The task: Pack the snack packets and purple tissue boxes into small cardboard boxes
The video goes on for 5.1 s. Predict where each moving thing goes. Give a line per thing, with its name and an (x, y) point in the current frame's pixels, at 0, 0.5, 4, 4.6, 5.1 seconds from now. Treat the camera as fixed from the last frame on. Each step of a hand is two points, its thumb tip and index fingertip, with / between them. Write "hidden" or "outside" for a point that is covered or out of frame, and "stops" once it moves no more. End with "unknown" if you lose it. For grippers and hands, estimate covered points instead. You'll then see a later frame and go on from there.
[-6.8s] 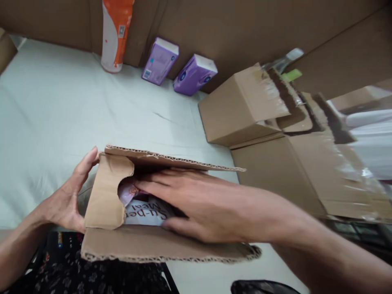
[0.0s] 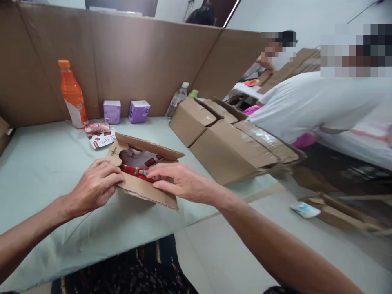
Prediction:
small cardboard box: (144, 171) (140, 181) hidden hidden hidden
small cardboard box: hidden hidden hidden (158, 205) (135, 202)
red snack packet: (136, 172) (128, 186) (109, 138) stops
white sachet: hidden hidden (148, 212) (147, 216) (157, 108)
left hand: (115, 181)/(126, 182) (113, 200)/(124, 206) unknown
right hand: (154, 179)/(145, 181) (137, 178)/(132, 170) (177, 206)/(164, 208) (160, 197)/(166, 207) (165, 117)/(167, 125)

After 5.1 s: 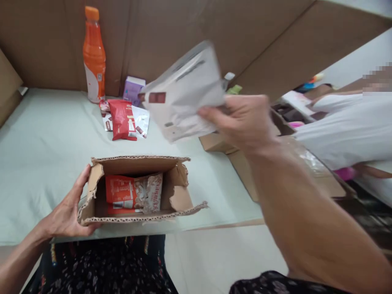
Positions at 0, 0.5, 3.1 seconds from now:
small cardboard box: (217, 140) (217, 140) (220, 118)
white sachet: (183, 94) (147, 137) (147, 137)
orange and brown snack packet: (134, 194) (121, 193) (131, 135)
left hand: (98, 219)/(84, 165) (99, 225)/(85, 169) (80, 148)/(76, 143)
right hand: (201, 103)/(197, 115) (136, 192)/(131, 194) (240, 119)/(240, 116)

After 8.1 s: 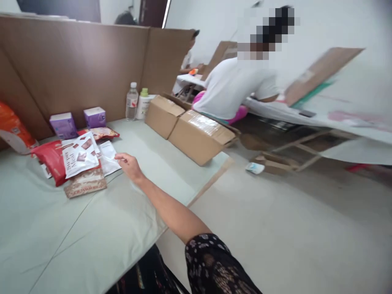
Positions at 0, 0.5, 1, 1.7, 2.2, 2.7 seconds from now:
taped cardboard box: (201, 137) (199, 141) (186, 155) (95, 272) (115, 248) (111, 248)
multicolored snack bag: hidden hidden hidden (87, 286) (91, 263) (103, 100)
right hand: (118, 161)/(113, 159) (207, 131)/(215, 130) (193, 151)/(198, 148) outside (107, 244)/(118, 261) (131, 122)/(135, 121)

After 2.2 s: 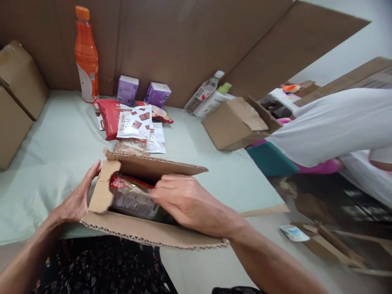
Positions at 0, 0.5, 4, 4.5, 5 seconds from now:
small cardboard box: (238, 124) hidden (244, 183) (182, 198) (178, 211)
multicolored snack bag: (135, 198) (247, 44) (154, 104) stops
left hand: (109, 212)/(99, 160) (112, 214)/(111, 166) unknown
right hand: (154, 192)/(156, 209) (251, 90)/(251, 91) (305, 208)/(294, 204) (258, 218)/(240, 212) (293, 257)/(264, 238)

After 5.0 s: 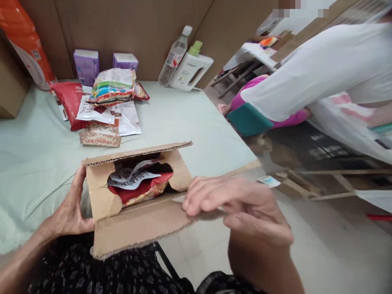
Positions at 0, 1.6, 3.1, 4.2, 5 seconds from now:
small cardboard box: (140, 196) (132, 195) (128, 190) (138, 187) (115, 201)
white sachet: (134, 175) (193, 83) (109, 116) stops
red and gold snack packet: (144, 189) (144, 189) (151, 146) (136, 116) (131, 116)
left hand: (103, 225)/(81, 167) (93, 226)/(73, 171) (92, 222)/(76, 167) (93, 220)/(81, 167) (52, 247)/(50, 188)
right hand: (228, 223)/(202, 210) (216, 90)/(216, 88) (173, 135)/(170, 135) (149, 112)/(147, 115) (120, 154)/(118, 156)

